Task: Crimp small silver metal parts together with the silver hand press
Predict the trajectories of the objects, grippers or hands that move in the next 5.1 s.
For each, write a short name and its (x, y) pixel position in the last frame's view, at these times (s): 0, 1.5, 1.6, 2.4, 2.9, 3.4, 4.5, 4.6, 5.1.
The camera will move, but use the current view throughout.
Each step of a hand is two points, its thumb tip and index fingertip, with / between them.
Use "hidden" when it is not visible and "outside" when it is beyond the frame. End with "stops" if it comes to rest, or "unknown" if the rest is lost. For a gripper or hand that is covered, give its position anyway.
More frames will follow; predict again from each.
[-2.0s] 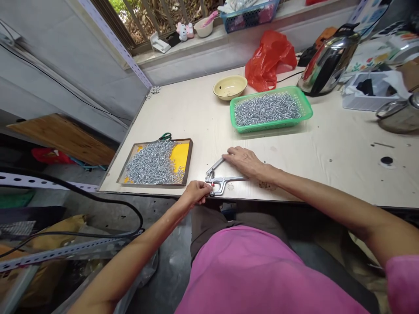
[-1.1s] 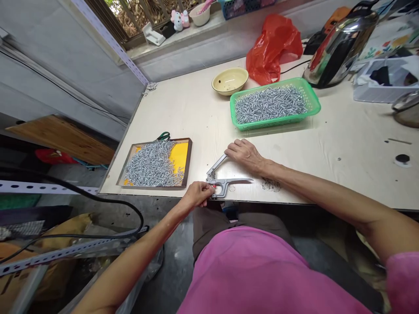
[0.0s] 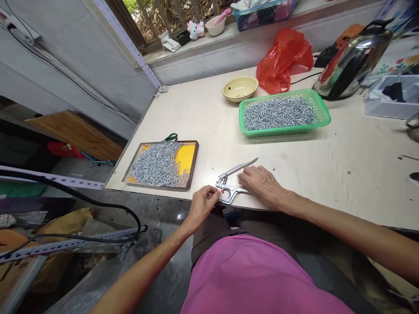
silver hand press: (230, 187) (230, 186) (229, 186) (239, 185) (239, 179) (225, 175) (225, 183) stops
small silver metal part: (219, 193) (221, 192) (220, 193) hidden hidden hidden (236, 120) (252, 109) hidden
left hand: (219, 193)/(219, 196) (225, 196)/(218, 200) (224, 196)/(218, 200) (239, 189)/(241, 173) (244, 183)/(235, 181) (246, 190)/(247, 181) (184, 173)/(186, 178) (183, 171)/(184, 177) (215, 183)/(214, 185)
right hand: (242, 181)/(243, 182) (243, 194)/(239, 169) (244, 192)/(239, 170) (246, 190)/(237, 168) (240, 183)/(247, 183) (246, 167)/(245, 166) (235, 125)/(235, 125) (253, 112)/(252, 108) (238, 186)/(239, 189)

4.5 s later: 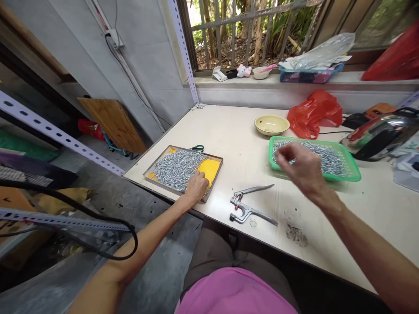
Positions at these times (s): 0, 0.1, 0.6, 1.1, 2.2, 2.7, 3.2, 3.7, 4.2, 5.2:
silver hand press: (247, 207) (247, 207) (248, 205) (247, 203) (256, 211) (257, 203) (249, 192) (238, 200) (237, 193) (244, 200)
small silver metal part: (278, 152) (293, 146) hidden hidden hidden hidden hidden hidden hidden hidden
left hand: (206, 184)/(206, 189) (205, 182)/(205, 188) (237, 203)/(235, 205) (239, 209)/(233, 214) (254, 216)/(260, 200) (258, 206)/(255, 200) (257, 209)/(260, 197) (276, 235)/(273, 218) (273, 239)/(270, 226) (212, 183)/(213, 186)
right hand: (277, 155)/(275, 155) (293, 149)/(291, 145) (260, 214)/(259, 217) (259, 213)/(259, 215) (261, 219)/(258, 194) (264, 206)/(265, 204) (262, 198)/(265, 195) (245, 195)/(242, 196) (228, 204)/(227, 206) (256, 210)/(256, 214)

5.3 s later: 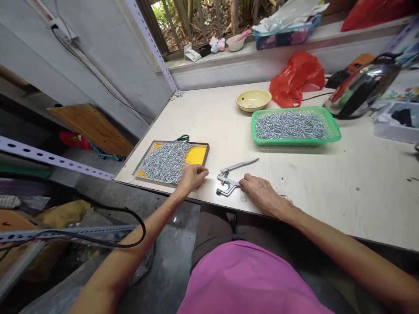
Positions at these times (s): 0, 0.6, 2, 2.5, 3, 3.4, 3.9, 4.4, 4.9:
silver hand press: (231, 181) (233, 180) (236, 186) (238, 188) (238, 188) (240, 190) stops
small silver metal part: (208, 173) (224, 186) (227, 192) (228, 194) (230, 195) stops
left hand: (206, 173)/(207, 174) (228, 186)/(220, 190) (227, 197)/(223, 200) (228, 197)/(225, 201) (232, 197)/(226, 200) (233, 198)/(227, 200) (233, 197)/(228, 200) stops
right hand: (244, 186)/(245, 190) (246, 186)/(245, 187) (253, 170)/(248, 168) (255, 162)/(252, 166) (253, 165)/(252, 168) (257, 166)/(254, 169) (260, 168)/(258, 173) (253, 201)/(250, 170) (253, 196)/(253, 172)

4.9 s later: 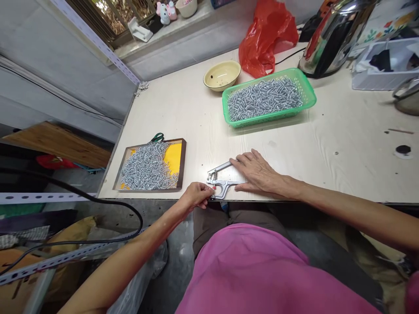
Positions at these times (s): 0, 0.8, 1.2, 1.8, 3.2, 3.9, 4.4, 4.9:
silver hand press: (223, 181) (225, 182) (225, 183) (225, 183) (223, 179) (221, 174) (211, 178) (211, 170)
left hand: (218, 192)/(213, 196) (216, 191)/(213, 195) (216, 191)/(213, 195) (216, 191)/(214, 195) (225, 182)/(223, 163) (224, 177)/(220, 176) (238, 193)/(236, 177) (241, 195)/(239, 182)
right hand: (235, 187)/(231, 162) (241, 159)/(238, 163) (240, 183)/(239, 168) (240, 190)/(237, 171) (227, 178)/(217, 161) (225, 174)/(229, 174) (228, 158)/(229, 158) (206, 188)/(207, 190)

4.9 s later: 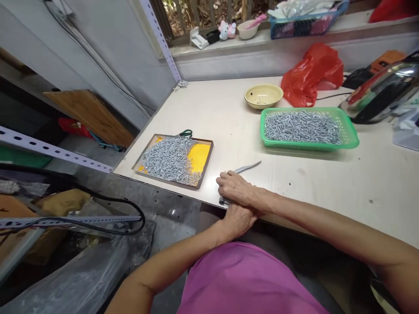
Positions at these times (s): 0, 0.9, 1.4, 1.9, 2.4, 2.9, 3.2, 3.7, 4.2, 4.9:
silver hand press: (236, 177) (234, 190) (234, 187) (235, 187) (235, 187) (234, 188) (234, 190) (235, 189) (235, 189) (247, 189)
small silver metal part: hidden hidden (217, 184) (223, 192) (224, 192) (225, 193) (225, 195) (225, 196) (225, 195) hidden
left hand: (261, 211)/(261, 197) (189, 160)/(190, 163) (217, 183)/(216, 185) (225, 192)/(222, 196) (227, 192)/(221, 198) (227, 194)/(220, 200) (227, 196)/(221, 201) (229, 197)/(222, 201) (230, 195)/(220, 201) (245, 196)/(249, 175)
right hand: (226, 193)/(227, 195) (266, 163)/(263, 160) (244, 192)/(245, 197) (244, 192)/(244, 194) (244, 193)/(243, 194) (244, 194)/(244, 194) (243, 194)/(244, 195) (248, 200)/(246, 168) (248, 196)/(248, 174) (255, 201)/(254, 182)

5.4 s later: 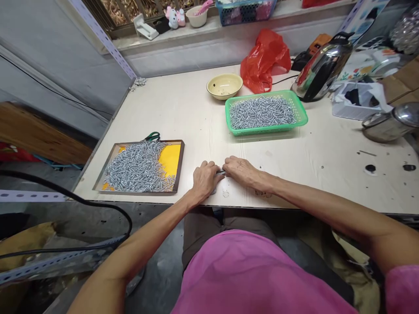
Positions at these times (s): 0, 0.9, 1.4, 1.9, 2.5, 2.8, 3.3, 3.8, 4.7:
silver hand press: (221, 174) (209, 180) (208, 184) (212, 184) (212, 182) (212, 182) (212, 182) (213, 185) (216, 184)
small silver metal part: hidden hidden hidden hidden (186, 173) (197, 186) (201, 188) (205, 195) (209, 195)
left hand: (223, 177)/(219, 174) (238, 197)/(238, 187) (232, 199)/(234, 189) (160, 172)/(162, 175) (182, 176)/(185, 176) (199, 186)/(198, 187) (204, 187)/(200, 191) (208, 196)/(201, 202) (211, 196)/(205, 202)
right hand: (227, 172)/(228, 174) (218, 164)/(218, 165) (189, 181)/(190, 182) (251, 128)/(248, 121) (223, 190)/(220, 188) (225, 188)/(221, 186) (225, 187)/(221, 185) (226, 187)/(223, 187) (223, 166)/(217, 165)

